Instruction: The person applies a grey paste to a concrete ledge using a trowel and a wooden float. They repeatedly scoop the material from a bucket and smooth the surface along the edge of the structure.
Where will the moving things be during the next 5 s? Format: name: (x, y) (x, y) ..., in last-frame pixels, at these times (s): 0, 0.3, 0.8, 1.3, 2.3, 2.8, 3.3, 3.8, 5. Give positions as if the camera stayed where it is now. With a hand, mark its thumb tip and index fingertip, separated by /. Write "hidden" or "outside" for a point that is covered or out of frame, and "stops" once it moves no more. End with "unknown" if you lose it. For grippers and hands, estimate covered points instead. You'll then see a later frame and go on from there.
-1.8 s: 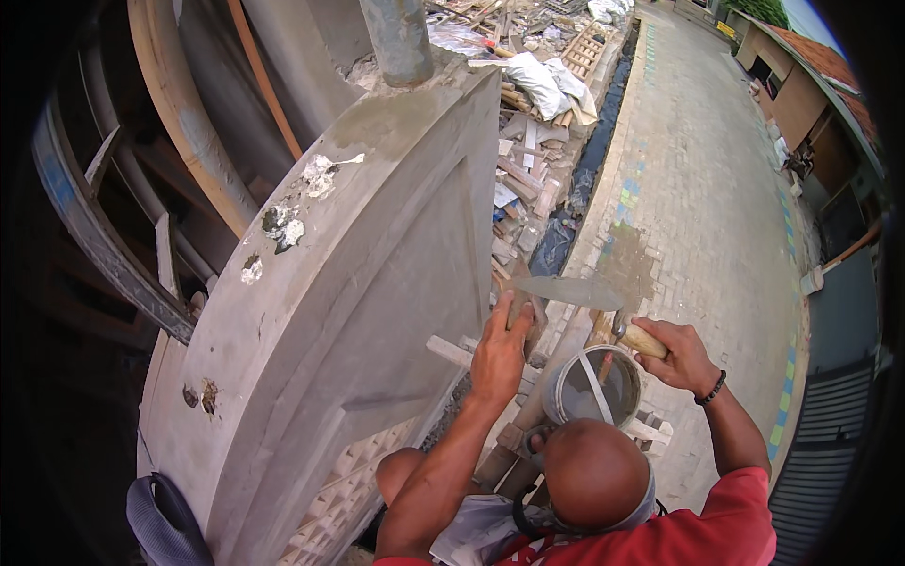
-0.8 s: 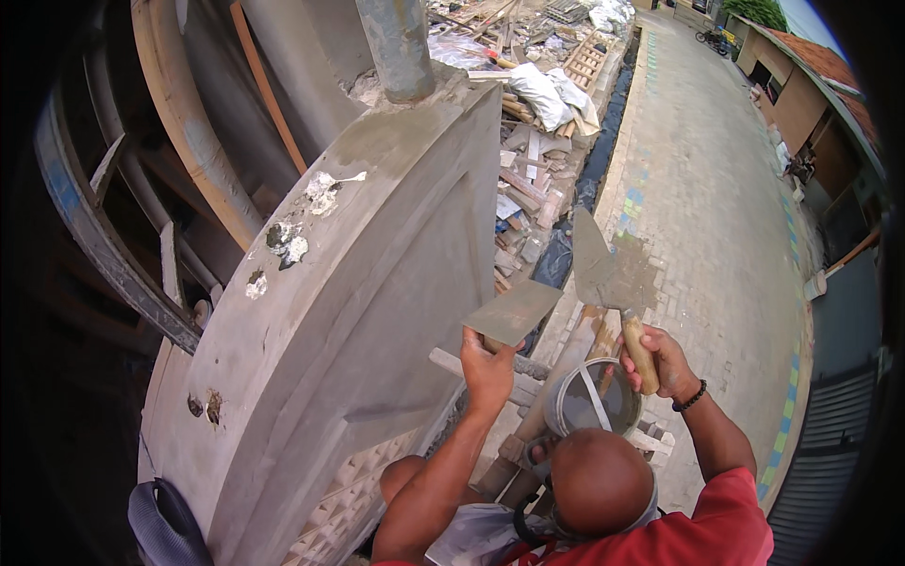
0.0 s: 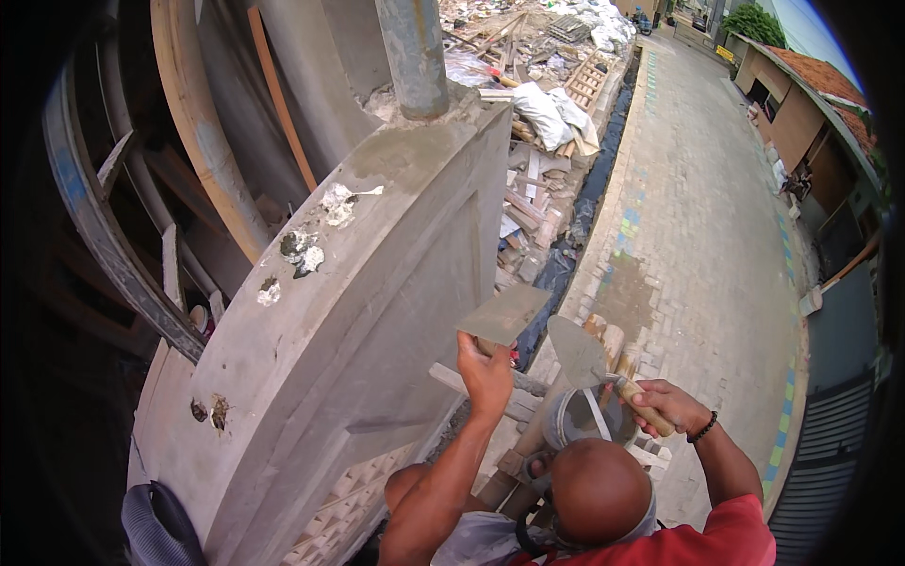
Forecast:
pointed steel trowel with wooden handle: (585, 362) (593, 351) (612, 235) (637, 179) (549, 107) (552, 108) (551, 108) (546, 111) (549, 122)
flat float with wooden block handle: (505, 314) (502, 315) (500, 326) (524, 215) (488, 141) (486, 142) (486, 141) (478, 140) (486, 138)
left hand: (505, 337)/(487, 322) (506, 337)/(487, 325) (496, 331)/(482, 327) (501, 227)/(503, 229) (455, 162)/(447, 127) (447, 161)/(444, 146) (448, 159)/(445, 148) (435, 159)/(431, 147) (447, 148)/(442, 134)
right hand: (634, 400)/(624, 403) (617, 410)/(611, 371) (615, 318)/(620, 289) (601, 244)/(605, 234) (501, 140)/(508, 138) (501, 139)/(509, 140) (500, 139)/(508, 141) (492, 138)/(496, 142) (500, 132)/(502, 139)

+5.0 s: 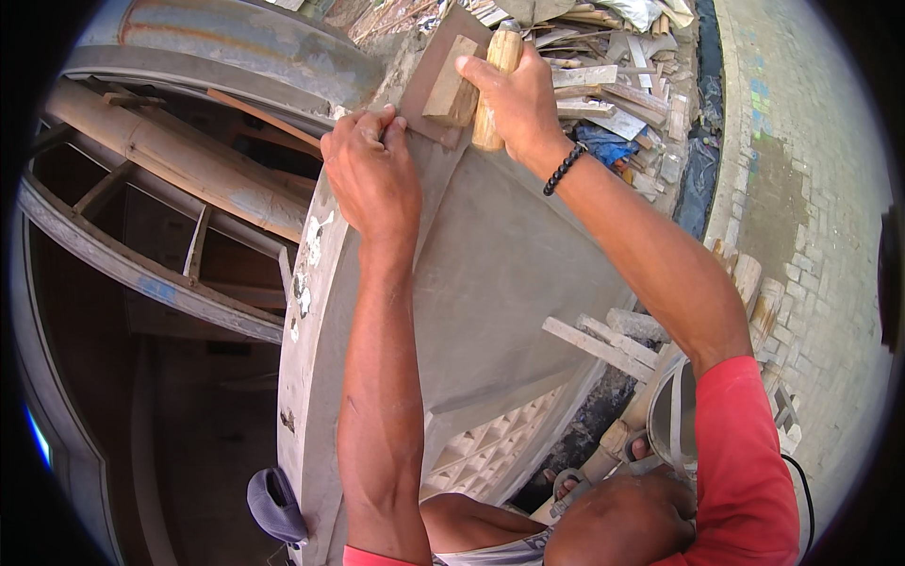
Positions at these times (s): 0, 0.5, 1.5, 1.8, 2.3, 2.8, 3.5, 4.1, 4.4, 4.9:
pointed steel trowel with wooden handle: (526, 11) (523, 18) (525, 15) (531, 13) outside outside (538, 4) (543, 8) (615, 35) (769, 302)
flat float with wooden block handle: (447, 79) (448, 81) (449, 81) (450, 78) (452, 77) (450, 74) (453, 74) (459, 68) stops
left hand: (398, 123)/(386, 110) (397, 124)/(389, 114) (394, 132)/(376, 108) (400, 129)/(388, 110) (430, 133)/(382, 102) (468, 127)/(389, 117) (478, 123)/(403, 116) (480, 120)/(409, 121) (481, 115)/(403, 114) (453, 106)/(396, 119)
right hand: (459, 62)/(484, 63) (462, 63)/(484, 65) (461, 63)/(482, 65) (464, 61)/(484, 61) (463, 61)/(486, 57) (466, 63)/(489, 56) (491, 78)/(512, 72) (504, 79)/(525, 76) (642, 131)/(643, 112) (805, 399)/(812, 365)

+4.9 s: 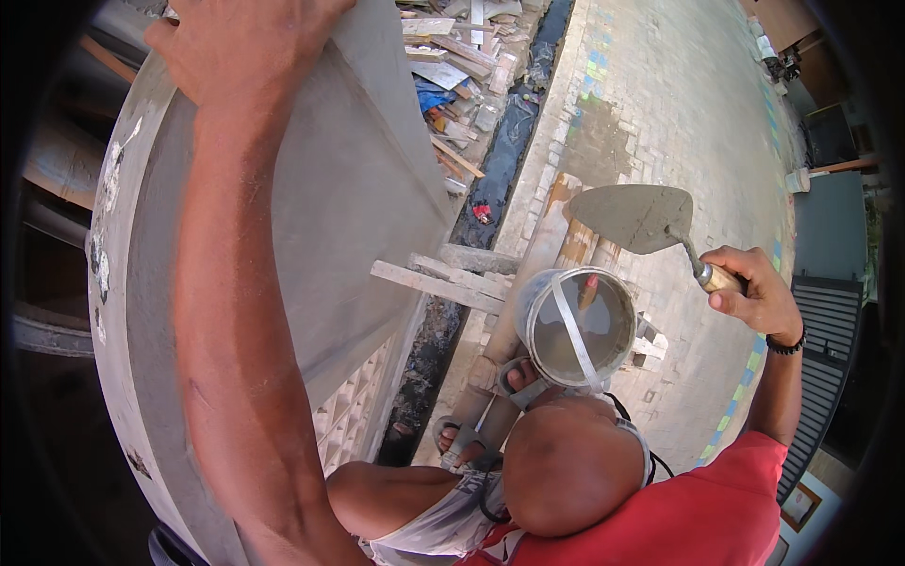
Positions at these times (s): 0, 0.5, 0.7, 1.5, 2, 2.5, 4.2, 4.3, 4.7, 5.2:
pointed steel trowel with wooden handle: (651, 221) outside outside outside outside outside outside outside outside outside
white bucket of grey mortar: hidden hidden hidden hidden hidden hidden (432, 546) (429, 547) (413, 541) (392, 464)
left hand: outside/(256, 1) (367, 5)/outside (366, 6)/outside (362, 3)/outside (363, 5)/outside (339, 11)/outside outside/(454, 561) (452, 565)/(457, 555) outside/(432, 559) (369, 502)/(361, 491)
right hand: (707, 299)/(701, 273) (497, 40)/(512, 26) outside outside outside outside outside outside outside outside

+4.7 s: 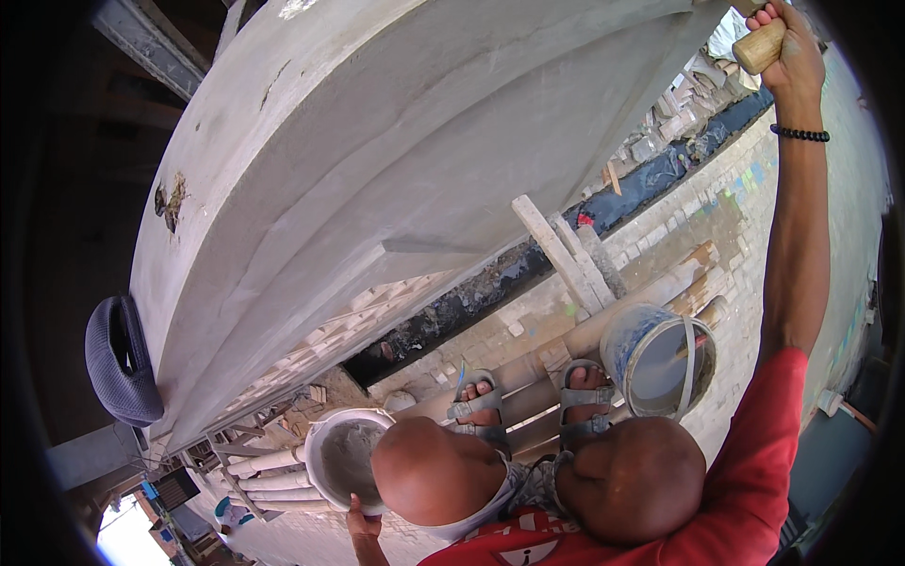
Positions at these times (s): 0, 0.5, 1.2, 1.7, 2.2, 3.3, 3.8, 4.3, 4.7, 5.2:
pointed steel trowel with wooden handle: (762, 44) (751, 50) (733, 35) (782, 18) hidden hidden hidden hidden (759, 13) (820, 121)
flat float with wooden block handle: (744, 6) outside outside outside outside outside outside outside outside hidden
white bucket of grey mortar: (353, 460) (409, 382) (553, 262) (563, 237) (560, 238) (639, 253) stops
left hand: (351, 494)/(355, 487) (361, 405)/(355, 387) (513, 285)/(508, 279) (529, 260)/(525, 255) (530, 259)/(525, 259) outside outside (714, 6)/outside (722, 4)/outside (738, 5)/outside

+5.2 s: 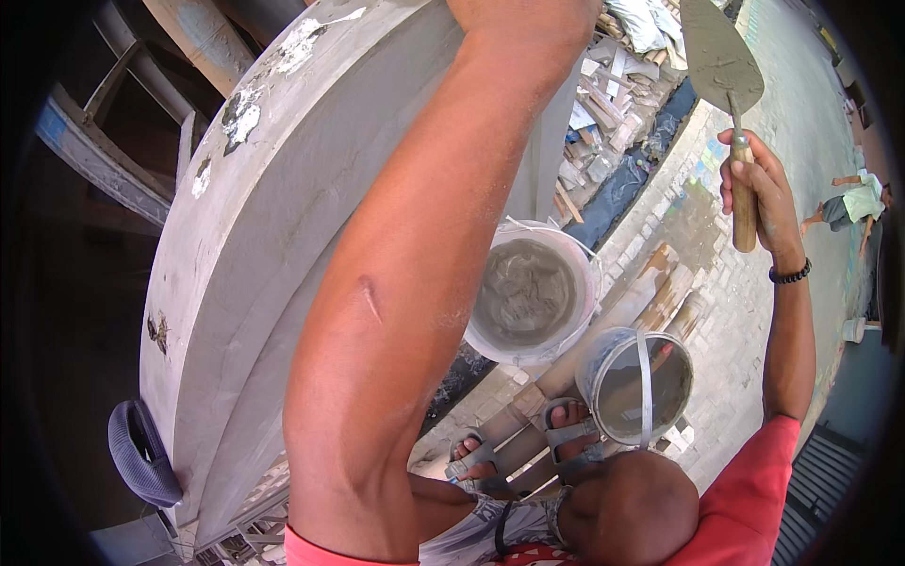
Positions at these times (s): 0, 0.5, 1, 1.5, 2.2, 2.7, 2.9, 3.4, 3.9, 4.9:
pointed steel trowel with wooden handle: (727, 78) (581, 275) (598, 310) hidden hidden hidden hidden hidden (566, 293) (584, 284)
left hand: (585, 2)/outside outside outside outside outside outside outside outside outside outside
right hand: (731, 166)/(717, 143) (650, 280)/(631, 264) (615, 337)/(621, 330) (575, 344)/(575, 340) (566, 344)/(574, 339) (571, 334)/(576, 323) (569, 334)/(576, 324) (561, 329)/(570, 323) (567, 328)/(570, 299) (636, 314)/(616, 284)

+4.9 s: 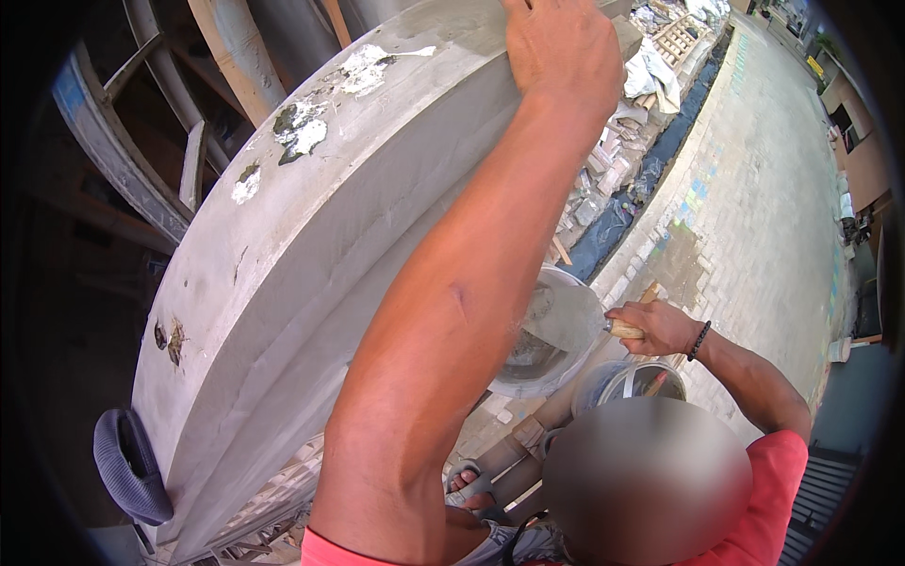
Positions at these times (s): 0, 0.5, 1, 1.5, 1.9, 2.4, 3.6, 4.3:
pointed steel trowel with wooden handle: (580, 320) (737, 168) (645, 5) (615, 3) (617, 18) (619, 23) (645, 12) outside
flat float with wooden block handle: (622, 33) (614, 33) (605, 30) (605, 45) (606, 64) hidden (602, 43) (605, 37)
left hand: (604, 50)/(576, 21) (602, 73)/(562, 34) (601, 77)/(560, 36) stops
right hand: (629, 346)/(610, 319) (748, 259)/(750, 215) (739, 73)/(716, 34) (716, 53)/(688, 8) (694, 82)/(671, 40) (702, 82)/(679, 50) (704, 26)/(699, 25) (734, 63)/(726, 27)

